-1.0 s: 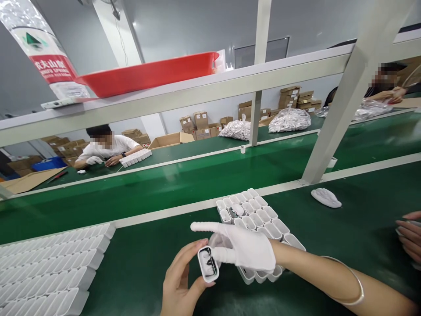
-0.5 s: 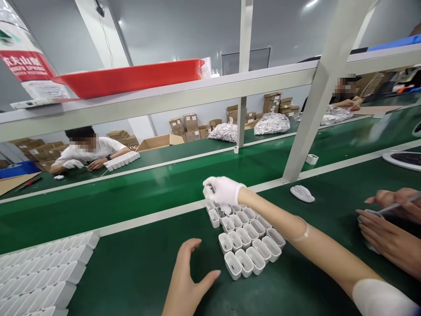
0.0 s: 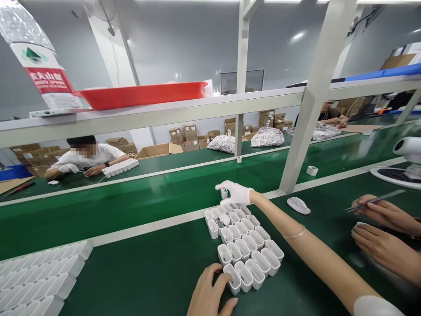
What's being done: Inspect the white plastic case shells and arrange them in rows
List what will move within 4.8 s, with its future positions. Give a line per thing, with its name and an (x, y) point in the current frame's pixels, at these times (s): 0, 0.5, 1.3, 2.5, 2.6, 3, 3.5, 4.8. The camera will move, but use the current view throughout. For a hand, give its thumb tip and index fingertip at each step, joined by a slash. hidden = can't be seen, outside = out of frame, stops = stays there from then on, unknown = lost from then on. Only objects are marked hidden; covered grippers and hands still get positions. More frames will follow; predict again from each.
white plastic case shell with insert: (224, 192) (329, 171) stops
white plastic case shell: (232, 278) (217, 278) (199, 270) (200, 272) (201, 273) (206, 279) (208, 278) (210, 281)
white insert with circuit board: (224, 219) (221, 217) (211, 263) (210, 267) (210, 269) (209, 278) (208, 279) (209, 282)
left hand: (225, 306)/(232, 290) (216, 288)/(215, 270) (199, 281)/(199, 254) (202, 284)/(201, 259) (204, 286)/(202, 259) (209, 292)/(204, 263) (211, 291)/(202, 264) (212, 300)/(206, 265)
right hand: (219, 207)/(218, 196) (224, 232)/(217, 220) (212, 291)/(206, 276) (210, 275)/(200, 266) (209, 271)/(193, 248) (206, 284)/(181, 264) (201, 282)/(184, 260) (212, 300)/(181, 262)

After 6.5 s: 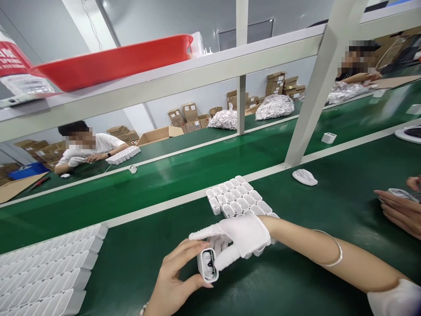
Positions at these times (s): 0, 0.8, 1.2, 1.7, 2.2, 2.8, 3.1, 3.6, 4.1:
white plastic case shell: (208, 265) (208, 261) (208, 262) (207, 259) (206, 264) (205, 255) (203, 253) (200, 255) (207, 254)
white insert with circuit board: (209, 264) (211, 256) (209, 259) (208, 254) (206, 262) (207, 254) (205, 252) (200, 253) (209, 253)
left hand: (215, 282)/(211, 248) (216, 281)/(213, 249) (216, 277)/(209, 244) (214, 276)/(208, 244) (212, 285)/(206, 249) (205, 264)/(205, 242) (198, 259)/(201, 243) (200, 265)/(195, 243) (207, 267)/(205, 243)
right hand: (220, 286)/(188, 239) (208, 278)/(189, 246) (208, 282)/(185, 245) (201, 264)/(180, 245) (208, 288)/(183, 248) (210, 272)/(186, 229) (204, 275)/(183, 235) (193, 274)/(191, 261) (201, 278)/(199, 265)

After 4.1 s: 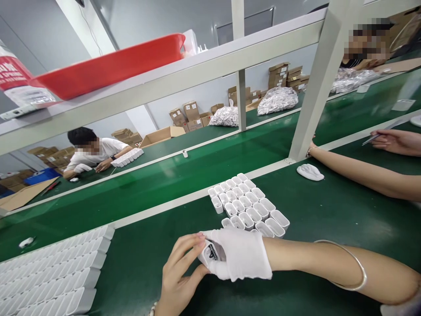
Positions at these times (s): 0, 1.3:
left hand: (209, 266)/(206, 243) (220, 279)/(210, 246)
right hand: (204, 277)/(201, 264) (214, 255)/(219, 252)

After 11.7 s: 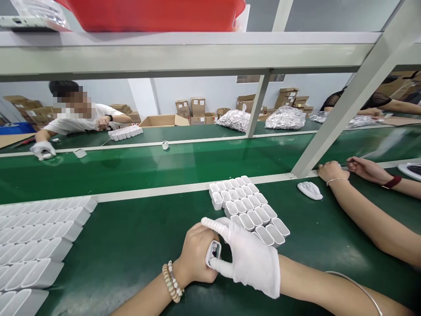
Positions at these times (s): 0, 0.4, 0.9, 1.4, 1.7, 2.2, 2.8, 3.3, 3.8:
white plastic case shell: (212, 255) (213, 255) (212, 256) (213, 255) (217, 261) (217, 261) (217, 261) (220, 267) (252, 260)
white insert with circuit board: (214, 252) (216, 252) (214, 253) (213, 254) (218, 261) (219, 261) (219, 260) (219, 263) (214, 247)
left hand: (216, 258)/(217, 256) (216, 256)/(216, 256) (219, 259)/(218, 257) (219, 265)/(215, 264) (220, 279)/(218, 276) (220, 288)/(219, 285) (219, 289)/(219, 284) (221, 292)/(219, 286) (237, 278)/(215, 257)
right hand: (209, 265)/(199, 221) (210, 269)/(199, 226) (209, 271)/(198, 228) (214, 251)/(205, 231) (215, 253)/(217, 255) (214, 249)/(206, 241) (214, 252)/(214, 255) (217, 259)/(215, 254) unknown

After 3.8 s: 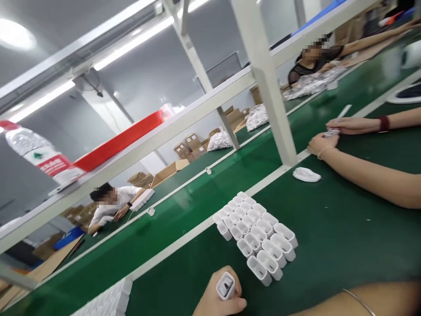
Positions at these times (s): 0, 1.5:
white plastic case shell: (226, 286) (207, 206)
left hand: (249, 313)/(235, 297) (260, 290)/(251, 300)

